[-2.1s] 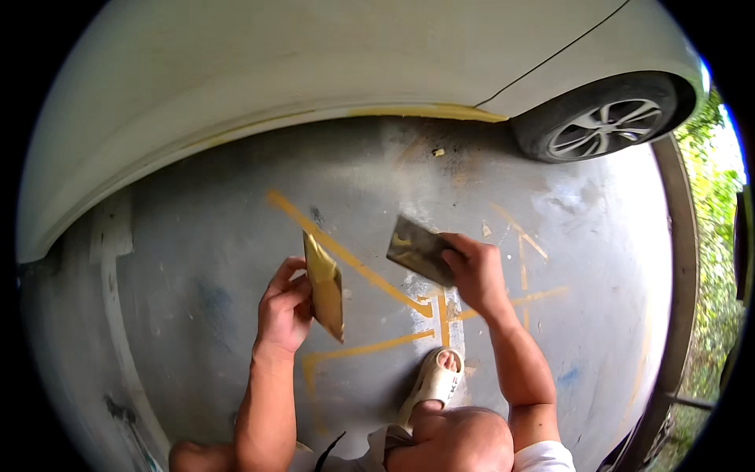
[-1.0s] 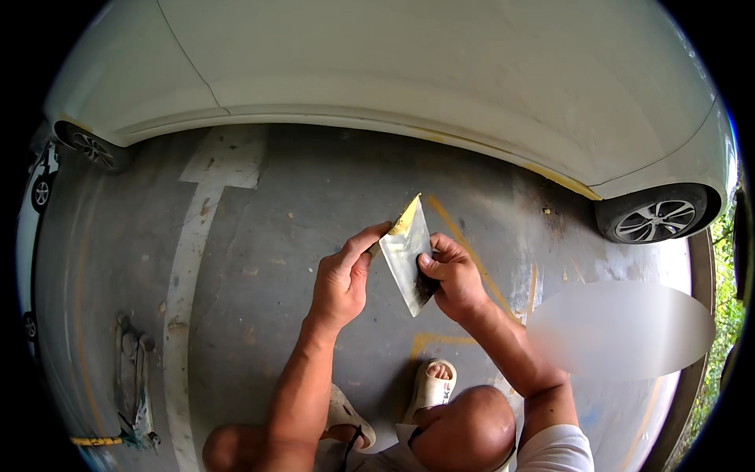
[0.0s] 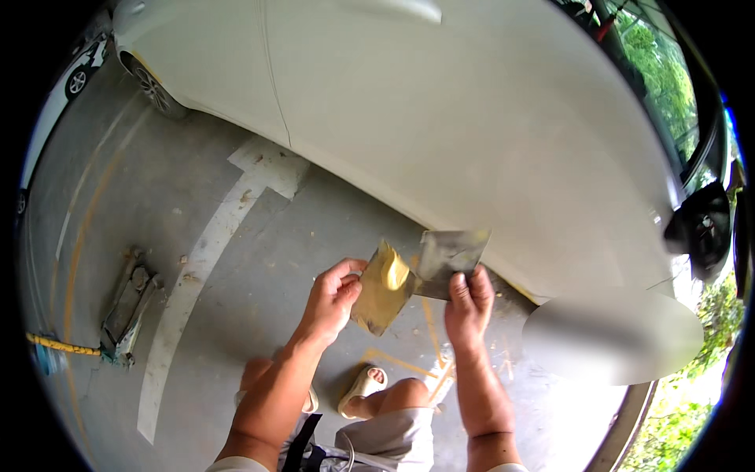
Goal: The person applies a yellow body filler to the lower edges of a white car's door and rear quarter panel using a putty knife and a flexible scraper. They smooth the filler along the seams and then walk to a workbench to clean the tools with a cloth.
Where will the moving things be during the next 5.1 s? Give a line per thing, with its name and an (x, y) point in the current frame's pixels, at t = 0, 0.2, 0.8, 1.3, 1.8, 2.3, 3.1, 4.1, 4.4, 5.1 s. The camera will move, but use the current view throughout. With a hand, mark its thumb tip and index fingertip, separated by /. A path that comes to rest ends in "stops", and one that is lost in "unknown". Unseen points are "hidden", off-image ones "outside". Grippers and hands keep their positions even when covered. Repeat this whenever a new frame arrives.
steel plate loaded with yellow filler: (382, 289) (344, 265) hidden hidden hidden (87, 58) (256, 72) (418, 269) (427, 265) (417, 232)
dark flexible steel scraper: (451, 263) (424, 260) (33, 230) (343, 71) (306, 123) hidden (320, 452) (435, 304) (438, 286) (434, 273)
white car front door: (472, 118) (472, 118) (472, 118) (507, 169) (503, 179) (528, 391) (523, 428) stops
left hand: (363, 283)/(372, 270) (276, 265)/(290, 237) unknown
right hand: (451, 276)/(448, 269) (441, 282)/(417, 268) unknown

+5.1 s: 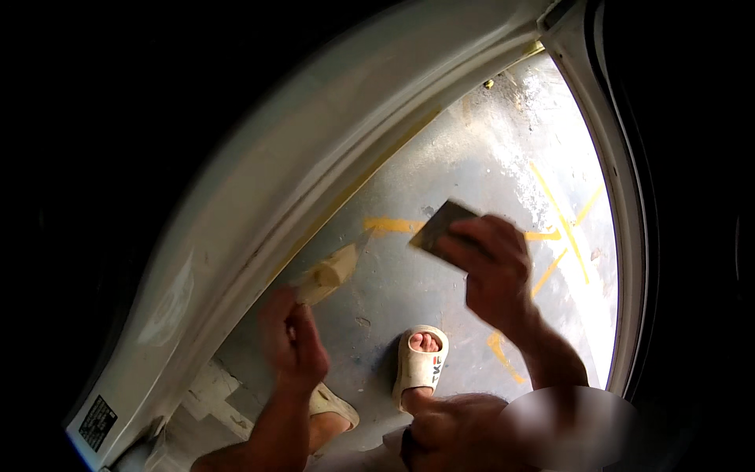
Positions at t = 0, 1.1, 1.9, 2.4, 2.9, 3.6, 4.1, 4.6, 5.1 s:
steel plate loaded with yellow filler: (326, 276) (360, 308) (362, 306) (371, 320) (380, 339) (385, 360) (383, 325) (401, 321) (198, 301)
dark flexible steel scraper: (448, 235) (444, 155) (422, 168) (376, 212) (349, 238) (320, 269) (380, 247) (548, 301) (367, 308)
left hand: (306, 306)/(305, 272) (323, 329)/(317, 307) (323, 326)/(321, 305) (328, 335)/(330, 315) (331, 347)/(344, 324) (334, 366)/(348, 344) (341, 349)/(353, 312) (340, 339)/(369, 263) (169, 386)/(99, 316)
right hand: (475, 260)/(451, 245) (476, 182)/(447, 158) (446, 196)/(425, 176) (398, 244)/(379, 225) (367, 267)/(347, 251) (345, 294)/(316, 283) (389, 282)/(379, 254) (542, 350)/(544, 308) (392, 351)/(364, 329)

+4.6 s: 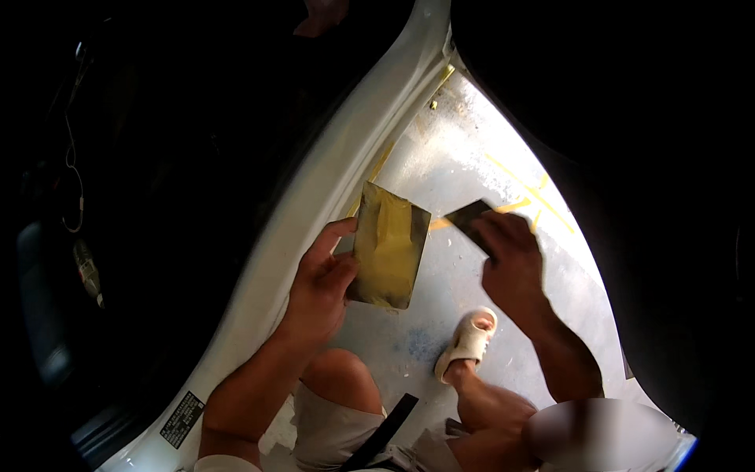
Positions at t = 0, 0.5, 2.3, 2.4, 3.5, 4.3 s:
steel plate loaded with yellow filler: (388, 247) (307, 232) (295, 267) (275, 265) (225, 288) (223, 283)
dark flexible steel scraper: (478, 225) (379, 266) (409, 226) (414, 213) (399, 178) (341, 285)
left hand: (362, 261)/(367, 225) (289, 278)/(268, 238) (281, 298)/(264, 264) (268, 297)/(245, 263) (226, 317)/(192, 286) (226, 320)/(192, 282)
right hand: (494, 259)/(474, 229) (404, 294)/(380, 275) (433, 245)/(417, 222) (434, 232)/(421, 207) (406, 199)/(393, 173) (346, 311)/(332, 292)

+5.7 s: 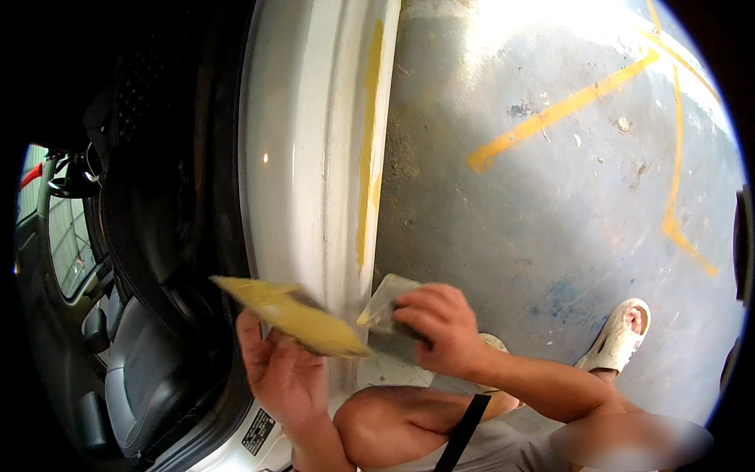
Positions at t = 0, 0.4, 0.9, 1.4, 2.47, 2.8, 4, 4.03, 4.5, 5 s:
steel plate loaded with yellow filler: (295, 316) (370, 296) (365, 289) (225, 332) (228, 332) (229, 332) (239, 336) (239, 336) (373, 315) (246, 329)
dark flexible steel scraper: (395, 310) (466, 251) (420, 290) (434, 250) (389, 180) (399, 207) (371, 188) (368, 191) (481, 287) (400, 176)
left hand: (297, 343)/(264, 299) (346, 317)/(340, 276) (346, 330)/(335, 280) (233, 374)/(186, 342) unknown
right hand: (434, 322)/(410, 302) (495, 277)/(474, 243) (445, 329)/(420, 310) (437, 257)/(428, 240) (391, 213)/(387, 187) (406, 246)/(398, 218) (378, 227)/(380, 174) (376, 231)/(378, 176) (471, 292)/(474, 256) (407, 195)/(405, 189)

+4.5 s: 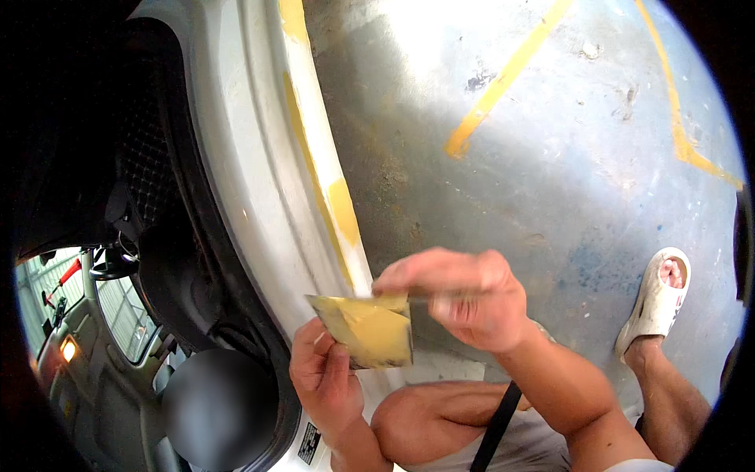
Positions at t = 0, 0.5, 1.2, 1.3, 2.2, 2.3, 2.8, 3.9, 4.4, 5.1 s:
steel plate loaded with yellow filler: (366, 329) (266, 357) (252, 377) (242, 388) hidden hidden hidden hidden hidden hidden
dark flexible steel scraper: (434, 293) (380, 191) (417, 272) (437, 267) hidden hidden hidden hidden hidden hidden
left hand: (337, 350)/(320, 323) (266, 378)/(231, 354) (257, 396)/(220, 373) (253, 408)/(218, 386) unknown
right hand: (434, 298)/(409, 267) (391, 207)/(390, 201) (432, 290)/(424, 281) (452, 281)/(449, 275) unknown

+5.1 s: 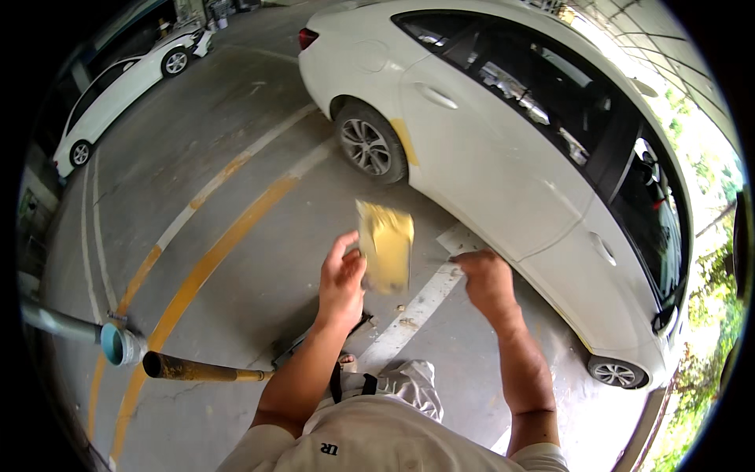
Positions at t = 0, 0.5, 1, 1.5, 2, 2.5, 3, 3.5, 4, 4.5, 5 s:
steel plate loaded with yellow filler: (386, 247) (405, 140) (377, 138) (309, 88) (317, 78) (358, 93) (360, 142) (356, 150) (356, 150) (356, 151) (372, 164)
dark flexible steel scraper: (455, 261) (417, 186) (407, 115) (329, 79) (338, 71) (371, 94) (384, 173) (396, 162) (398, 163) (398, 164) (402, 201)
left hand: (367, 253)/(361, 231) (395, 168)/(389, 148) (359, 153)/(370, 128) (296, 95)/(298, 83) (302, 82)/(308, 73) (351, 87)/(364, 86) (361, 139)/(367, 140) (361, 144)/(365, 147) (360, 144)/(365, 148) (360, 145)/(365, 148) (368, 159)/(377, 157)
right hand: (475, 269)/(461, 260) (424, 189)/(418, 184) (422, 118)/(414, 111) (346, 86)/(335, 77) (342, 79)/(336, 72) (376, 91)/(380, 93) (382, 177)/(386, 175) (398, 171)/(400, 167) (399, 170)/(401, 166) (400, 174)/(403, 170) (401, 202)/(405, 204)

